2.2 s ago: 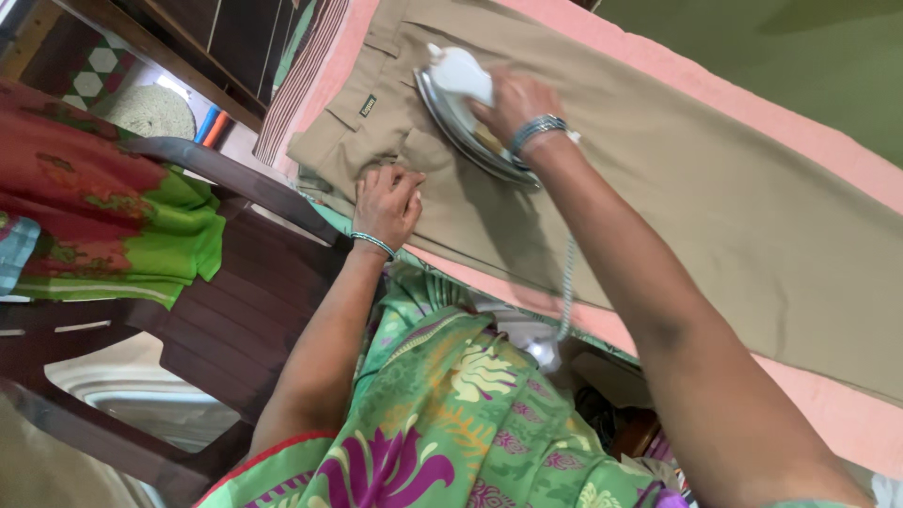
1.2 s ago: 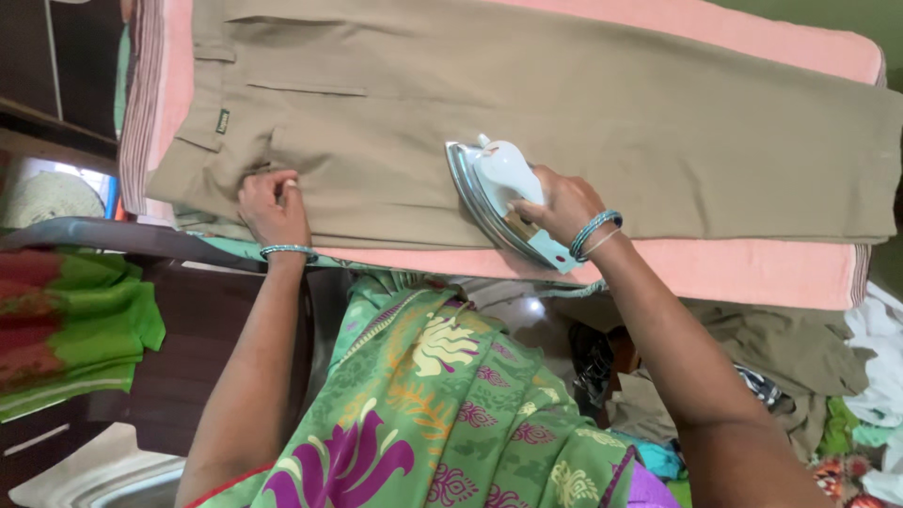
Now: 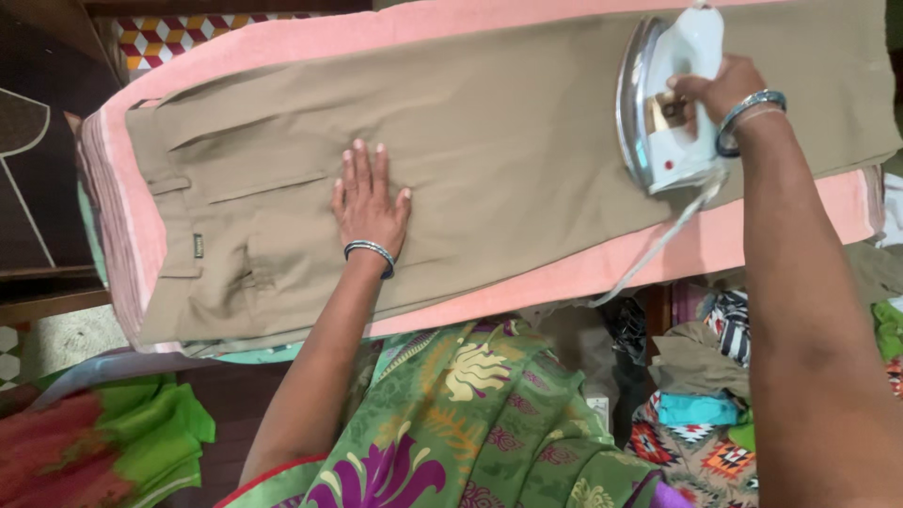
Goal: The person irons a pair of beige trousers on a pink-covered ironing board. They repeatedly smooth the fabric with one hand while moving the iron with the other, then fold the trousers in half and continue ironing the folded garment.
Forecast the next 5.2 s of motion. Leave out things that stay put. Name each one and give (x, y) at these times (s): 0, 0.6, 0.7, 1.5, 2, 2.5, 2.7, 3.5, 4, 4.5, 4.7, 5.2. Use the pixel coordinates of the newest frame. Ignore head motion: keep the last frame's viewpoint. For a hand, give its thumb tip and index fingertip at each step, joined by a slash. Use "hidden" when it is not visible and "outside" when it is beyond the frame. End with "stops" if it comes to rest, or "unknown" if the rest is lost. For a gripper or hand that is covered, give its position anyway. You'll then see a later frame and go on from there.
white and chrome electric iron: (672, 106) (630, 184) (633, 181) (624, 181) (459, 163) (334, 179) (326, 177) (110, 272) (163, 237) (340, 176) (362, 170) (394, 168)
beige trousers: (501, 162) (501, 162) (501, 162) (490, 174) (369, 172) (373, 138) (388, 139) (379, 131) (368, 140) (340, 151) (304, 172) (399, 135)
left hand: (404, 192)/(377, 145) (652, 227)/(641, 201) (654, 220)/(640, 198) (637, 162)/(631, 164) (451, 147)/(450, 141) (322, 161)/(326, 150) (307, 156)/(317, 145) (66, 277)/(87, 243) (112, 232)/(134, 203) (321, 156)/(322, 144) (348, 155)/(345, 144) (387, 157)/(381, 137)
right hand: (673, 85)/(685, 86) (756, 157)/(753, 155) (788, 164)/(796, 159) (821, 102)/(852, 95) (565, 190)/(556, 170) (513, 127)/(548, 94) (546, 113)/(560, 92) (276, 137)/(269, 113) (387, 130)/(386, 104) (503, 104)/(516, 101) (484, 98)/(495, 94) (583, 72)/(591, 60)

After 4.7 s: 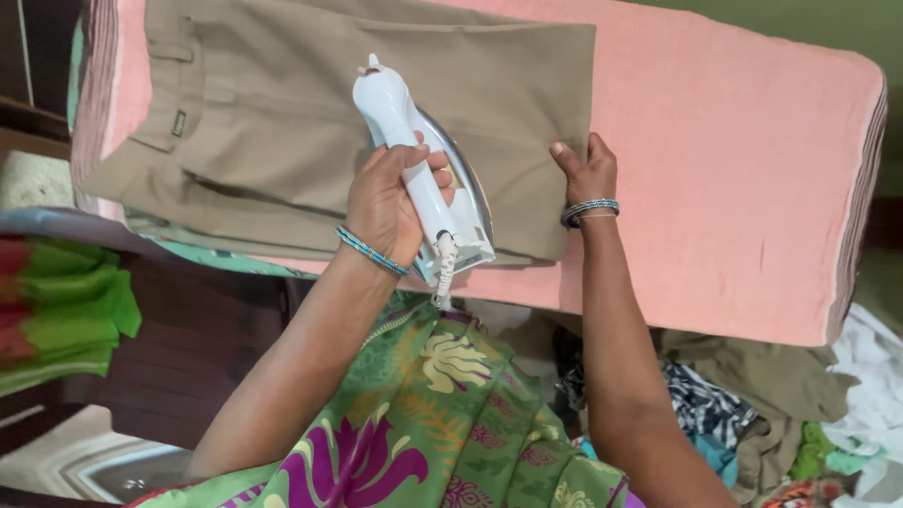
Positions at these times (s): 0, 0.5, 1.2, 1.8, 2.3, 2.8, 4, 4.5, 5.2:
white and chrome electric iron: (423, 172) (454, 183) (584, 154) (631, 191) (659, 116) (645, 264) (543, 240) (411, 61) (447, 200)
beige trousers: (353, 141) (456, 144) (441, 144) stops
left hand: (418, 153)/(417, 139) (455, 171)/(453, 147) (620, 152)/(604, 135) (580, 163)/(573, 129) (451, 146)/(412, 89) (427, 150)/(381, 109) (334, 167)/(302, 126) (321, 181)/(279, 147) (317, 174)/(298, 145)
right hand: (554, 146)/(565, 146) (653, 161)/(664, 154) (710, 107)/(724, 99) (635, 182)/(638, 172) (668, 86)/(687, 80) (642, 251)/(673, 248) (542, 242)/(562, 217) (403, 35)/(426, 10) (448, 198)/(457, 162)

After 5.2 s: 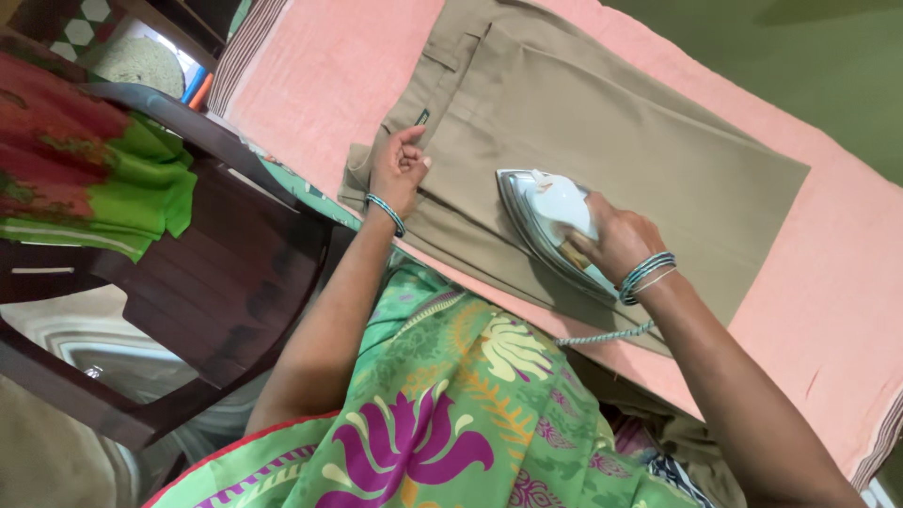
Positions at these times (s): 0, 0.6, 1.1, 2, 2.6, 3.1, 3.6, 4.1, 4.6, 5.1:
white and chrome electric iron: (562, 230) (512, 80) (459, 219) (470, 53) (655, 128) (744, 232) (641, 288) (439, 174) (452, 204) (638, 319)
left hand: (429, 162)/(422, 129) (388, 189)/(388, 159) (281, 146)/(273, 119) (388, 184)/(387, 173) (478, 114)/(470, 59) (484, 119)/(475, 61) (410, 105)/(391, 51) (246, 96)/(224, 60) (311, 98)/(310, 66) (509, 173)/(502, 113)
right hand: (566, 229)/(584, 197) (505, 72)/(521, 48) (452, 234)/(465, 200) (462, 31)/(487, 7) (668, 99)/(705, 96) (751, 221)/(777, 215) (648, 299)/(665, 271) (434, 178)/(447, 142) (445, 206)/(461, 172) (649, 322)/(674, 312)

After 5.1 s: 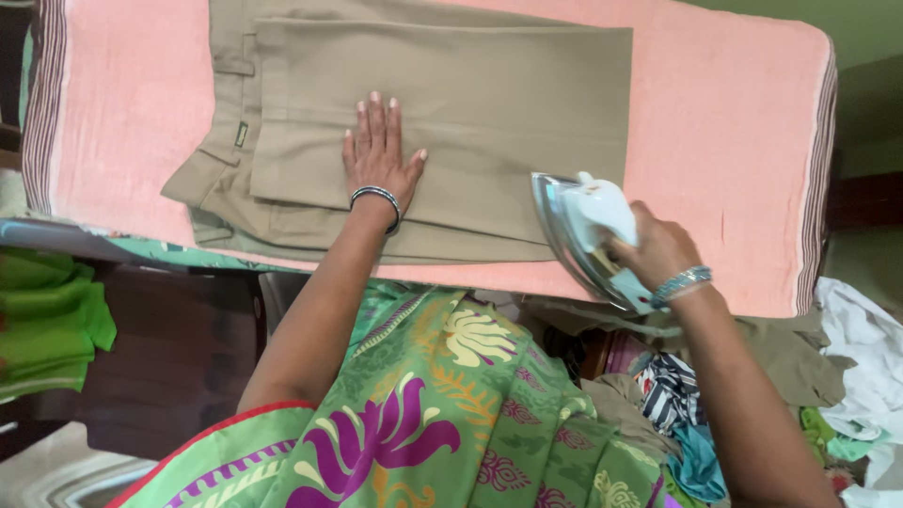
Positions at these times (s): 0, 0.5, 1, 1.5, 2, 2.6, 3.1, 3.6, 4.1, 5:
white and chrome electric iron: (593, 240) (526, 171) (409, 63) (628, 88) (654, 175) (817, 134) (750, 142) stops
beige trousers: (416, 134) (416, 134) (416, 134) (416, 134) (416, 134) (416, 134) (416, 134) (448, 113) (368, 117) (372, 112)
left hand: (422, 152)/(390, 97) (325, 103)/(294, 57) (314, 106)/(286, 58) (321, 103)/(296, 55) (417, 118)/(390, 62) (498, 164)/(492, 109) (496, 163)/(489, 109) (492, 161)/(485, 105) (329, 87)/(375, 80) (291, 149)/(285, 134)
right hand: (604, 238)/(625, 220) (534, 169)/(549, 141) (432, 58)/(436, 28) (639, 68)/(674, 54) (662, 164)/(698, 158) (776, 116)/(820, 106) (663, 151)/(688, 123) (614, 119)/(632, 113) (387, 54)/(401, 18) (502, 156)/(501, 147)

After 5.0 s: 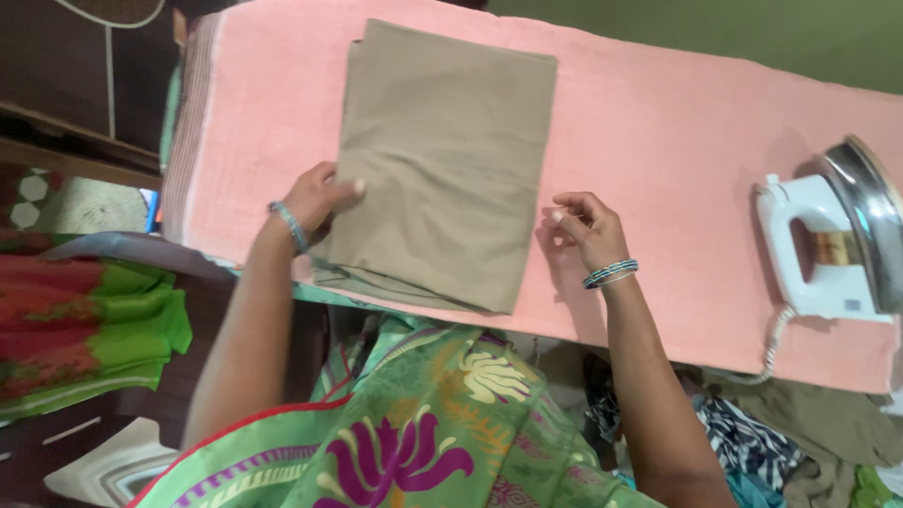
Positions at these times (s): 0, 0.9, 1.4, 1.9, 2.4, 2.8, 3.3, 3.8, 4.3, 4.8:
white and chrome electric iron: (832, 240) (811, 201) (519, 259) (294, 304) (298, 287) (479, 252) (388, 210) (417, 162) (543, 195) (513, 88)
beige trousers: (437, 169) (389, 156) (453, 166) stops
left hand: (354, 195)/(350, 180) (305, 230)/(274, 211) (259, 238)/(250, 232) (242, 256)/(241, 247) (165, 267)/(165, 255) (347, 260)/(346, 248) (364, 262)/(362, 241) (369, 252)/(367, 232) (364, 242)/(362, 220) (366, 236)/(356, 205)
right hand: (559, 214)/(558, 204) (760, 192)/(769, 193) (566, 246)/(565, 214) (362, 295)/(355, 257) (340, 281)/(358, 248) (526, 252)/(543, 224) (422, 203)/(440, 178) (438, 144)/(456, 117) (561, 193)/(581, 178) (532, 80)/(562, 58)

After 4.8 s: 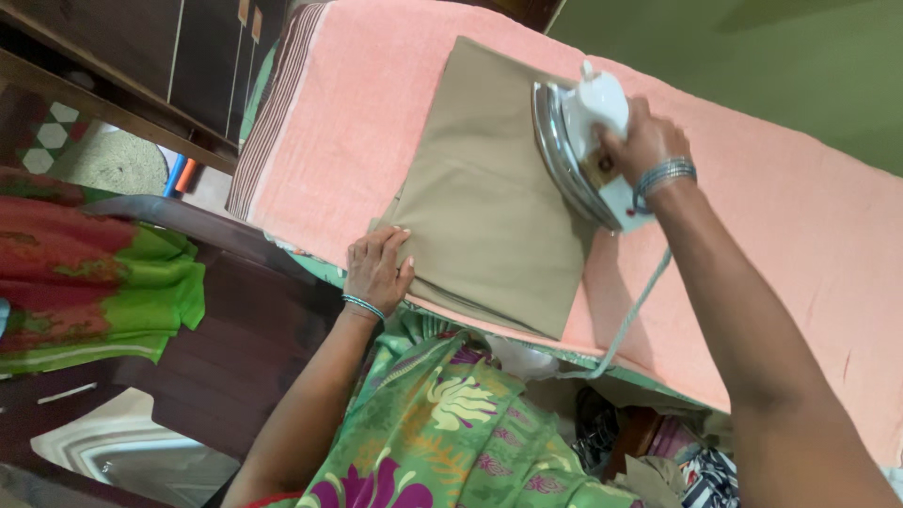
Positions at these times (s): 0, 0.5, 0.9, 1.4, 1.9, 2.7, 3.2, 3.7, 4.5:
white and chrome electric iron: (593, 148) (602, 109) (635, 240) (569, 240) (516, 124) (709, 222) (722, 258) stops
beige trousers: (494, 190) (494, 190) (494, 190) (494, 190) (494, 190) (494, 190) (493, 203) (551, 230) (512, 202)
left hand: (409, 258)/(404, 227) (412, 256)/(402, 220) (377, 255)/(368, 222) (438, 260)/(443, 249) (457, 255)/(453, 254) (452, 242)/(451, 240) (454, 254)/(458, 232) (474, 191)/(491, 170) (385, 172)/(385, 164)
right hand: (599, 128)/(633, 111) (601, 77)/(632, 64) (646, 203)/(663, 190) (567, 217)/(590, 186) (506, 87)/(542, 63) (707, 175)/(748, 168) (562, 221)/(587, 207) (561, 229)/(568, 139) (567, 273)/(570, 248)

